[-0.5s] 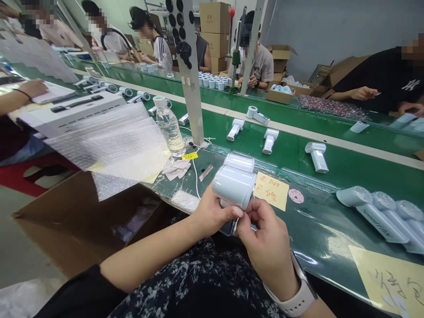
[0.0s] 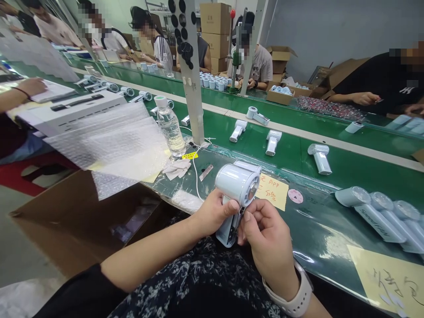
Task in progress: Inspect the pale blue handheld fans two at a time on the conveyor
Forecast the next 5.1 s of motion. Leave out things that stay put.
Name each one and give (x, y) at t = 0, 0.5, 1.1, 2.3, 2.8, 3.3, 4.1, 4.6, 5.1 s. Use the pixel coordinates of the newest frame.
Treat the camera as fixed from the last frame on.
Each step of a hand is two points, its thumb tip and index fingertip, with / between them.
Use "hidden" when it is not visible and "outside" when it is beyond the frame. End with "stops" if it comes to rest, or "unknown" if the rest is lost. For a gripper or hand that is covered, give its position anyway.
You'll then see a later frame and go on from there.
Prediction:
pale blue handheld fan: (233, 199) (232, 200) (231, 206) (223, 181) (223, 179) (220, 188) (169, 186) (120, 184) (222, 199)
pale blue handheld fan: (248, 169) (248, 169) (254, 199) (239, 185) (238, 184) (234, 190) (185, 180) (141, 171) (270, 192)
pale blue handheld fan: (321, 157) (321, 157) (321, 157) (321, 157) (321, 157) (331, 140) (211, 148) (205, 157) (205, 157)
pale blue handheld fan: (273, 141) (273, 141) (273, 141) (273, 141) (273, 141) (273, 141) (218, 140) (219, 155) (219, 155)
pale blue handheld fan: (238, 130) (238, 130) (238, 130) (238, 130) (238, 130) (238, 130) (238, 130) (250, 139) (236, 181)
left hand: (240, 203)/(250, 208) (237, 201)/(247, 209) (217, 177)/(239, 213) (219, 166)/(227, 188) (219, 162)/(226, 186) (216, 168)/(238, 184) unknown
right hand: (242, 211)/(245, 219) (242, 206)/(244, 220) (256, 206)/(261, 217) outside (379, 199)/(377, 203) (307, 148)/(313, 145) (221, 172)/(225, 169) (245, 158)/(246, 155) (243, 217)/(238, 195)

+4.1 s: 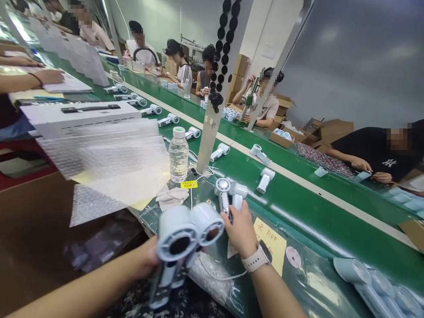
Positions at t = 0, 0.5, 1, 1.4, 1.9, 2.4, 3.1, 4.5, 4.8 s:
pale blue handheld fan: (171, 233) (121, 228) (235, 276) (226, 246) (232, 255) (226, 253) (227, 256) (230, 265) (235, 236)
pale blue handheld fan: (189, 227) (148, 213) (285, 270) (271, 268) (263, 271) (266, 276) (261, 275) (269, 279) (254, 279)
pale blue handheld fan: (223, 194) (215, 203) stops
pale blue handheld fan: (238, 196) (247, 214) stops
pale blue handheld fan: (266, 180) (260, 187) (254, 255) stops
right hand: (224, 214)/(227, 209) (248, 200)/(249, 197) (254, 303)/(245, 260) (264, 286)/(255, 268) (261, 291)/(252, 261) (264, 290)/(252, 275) (260, 280)/(248, 275) (279, 286)/(264, 265) (258, 292)/(250, 267)

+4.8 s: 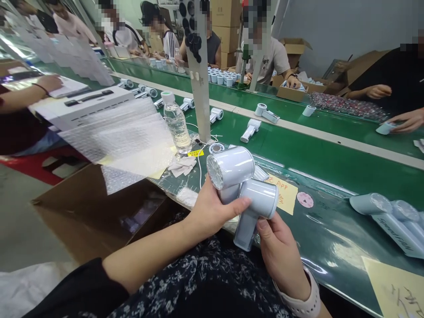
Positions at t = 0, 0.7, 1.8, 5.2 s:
pale blue handheld fan: (229, 175) (239, 196) (236, 210) hidden
pale blue handheld fan: (253, 210) (273, 220) (267, 218) hidden
pale blue handheld fan: (260, 174) (260, 174) (260, 174) (251, 176)
left hand: (253, 197)/(233, 169) (241, 208)/(244, 181) (225, 171)/(254, 193) (241, 188)/(246, 173)
right hand: (257, 218)/(250, 203) (281, 206)/(262, 207) (273, 204)/(261, 196) (421, 166)/(421, 163)

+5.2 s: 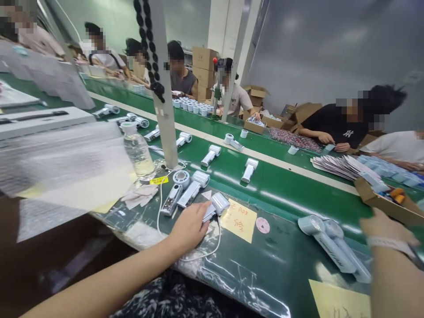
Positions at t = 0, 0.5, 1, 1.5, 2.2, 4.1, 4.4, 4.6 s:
pale blue handheld fan: (215, 207) (191, 202) (198, 202) (188, 202) (172, 208) (179, 202) (215, 231) (221, 232)
pale blue handheld fan: (250, 170) (230, 167) (181, 203) (165, 208) (128, 224) (150, 225) (170, 221) (174, 226)
white charging cable: (195, 259) (195, 259) (191, 259) (179, 280) (150, 294) (152, 217) stops
left hand: (205, 221)/(211, 204) (194, 202)/(202, 203) (180, 197)/(192, 204) (159, 203)/(187, 202) (116, 203)/(165, 217) (163, 234)/(185, 203) (172, 226)/(193, 215) (176, 221)/(195, 217)
right hand: (338, 194)/(340, 191) (225, 175)/(227, 174) (214, 226)/(213, 230) (203, 239)/(206, 246) (158, 269)/(164, 289) (211, 233)/(214, 213) (200, 243)/(203, 219) (203, 248)/(207, 225)

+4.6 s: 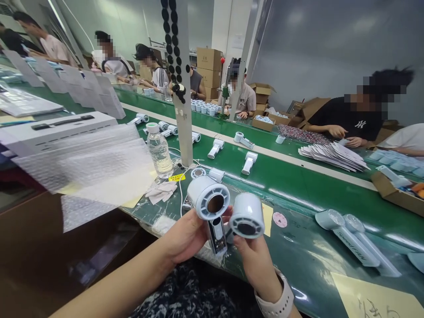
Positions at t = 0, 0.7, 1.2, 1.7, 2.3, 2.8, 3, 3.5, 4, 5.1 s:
pale blue handheld fan: (246, 221) (246, 226) (248, 227) (247, 229) (248, 229) (250, 228) (249, 228) (248, 229) (254, 238) (255, 240)
pale blue handheld fan: (212, 210) (212, 214) (215, 214) (211, 211) (217, 218) (215, 215) (215, 213) (223, 222) (220, 230) (225, 228)
left hand: (209, 208)/(223, 206) (223, 237)/(220, 226) (224, 234)/(225, 218) (219, 223)/(217, 212) (224, 234)/(224, 217) (220, 226)/(221, 218) (226, 226)/(218, 212) (220, 223)/(223, 210) (223, 225)/(229, 224) (218, 251)/(224, 220)
right hand: (232, 234)/(230, 215) (240, 238)/(236, 226) (242, 238)/(236, 231) (242, 234)/(237, 228) (243, 234)/(238, 231) (246, 229)/(242, 223) (258, 221)/(242, 226) (257, 220)/(245, 220) (261, 223)/(245, 229) (251, 242)/(254, 219)

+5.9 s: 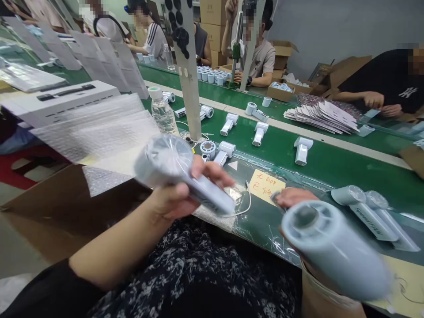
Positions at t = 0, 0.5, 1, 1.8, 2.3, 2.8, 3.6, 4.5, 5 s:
pale blue handheld fan: (325, 243) (306, 231) (294, 223) (262, 216) (268, 238) (254, 254) hidden hidden hidden
pale blue handheld fan: (180, 173) (105, 167) (192, 196) (238, 252) (246, 287) (246, 211) hidden hidden hidden
pale blue handheld fan: (303, 150) (303, 150) (303, 150) (303, 150) (303, 150) (303, 150) (303, 150) (287, 135) hidden
pale blue handheld fan: (260, 133) (260, 133) (260, 133) (260, 133) (260, 133) (260, 133) (260, 133) (278, 127) (208, 173)
left hand: (193, 186)/(196, 186) (157, 192)/(164, 182) (217, 206)/(223, 181) (246, 256)/(271, 228) (252, 253)/(258, 263) (252, 228)/(244, 176) (240, 191)/(242, 187) (240, 182)/(244, 182) (202, 168)/(220, 178)

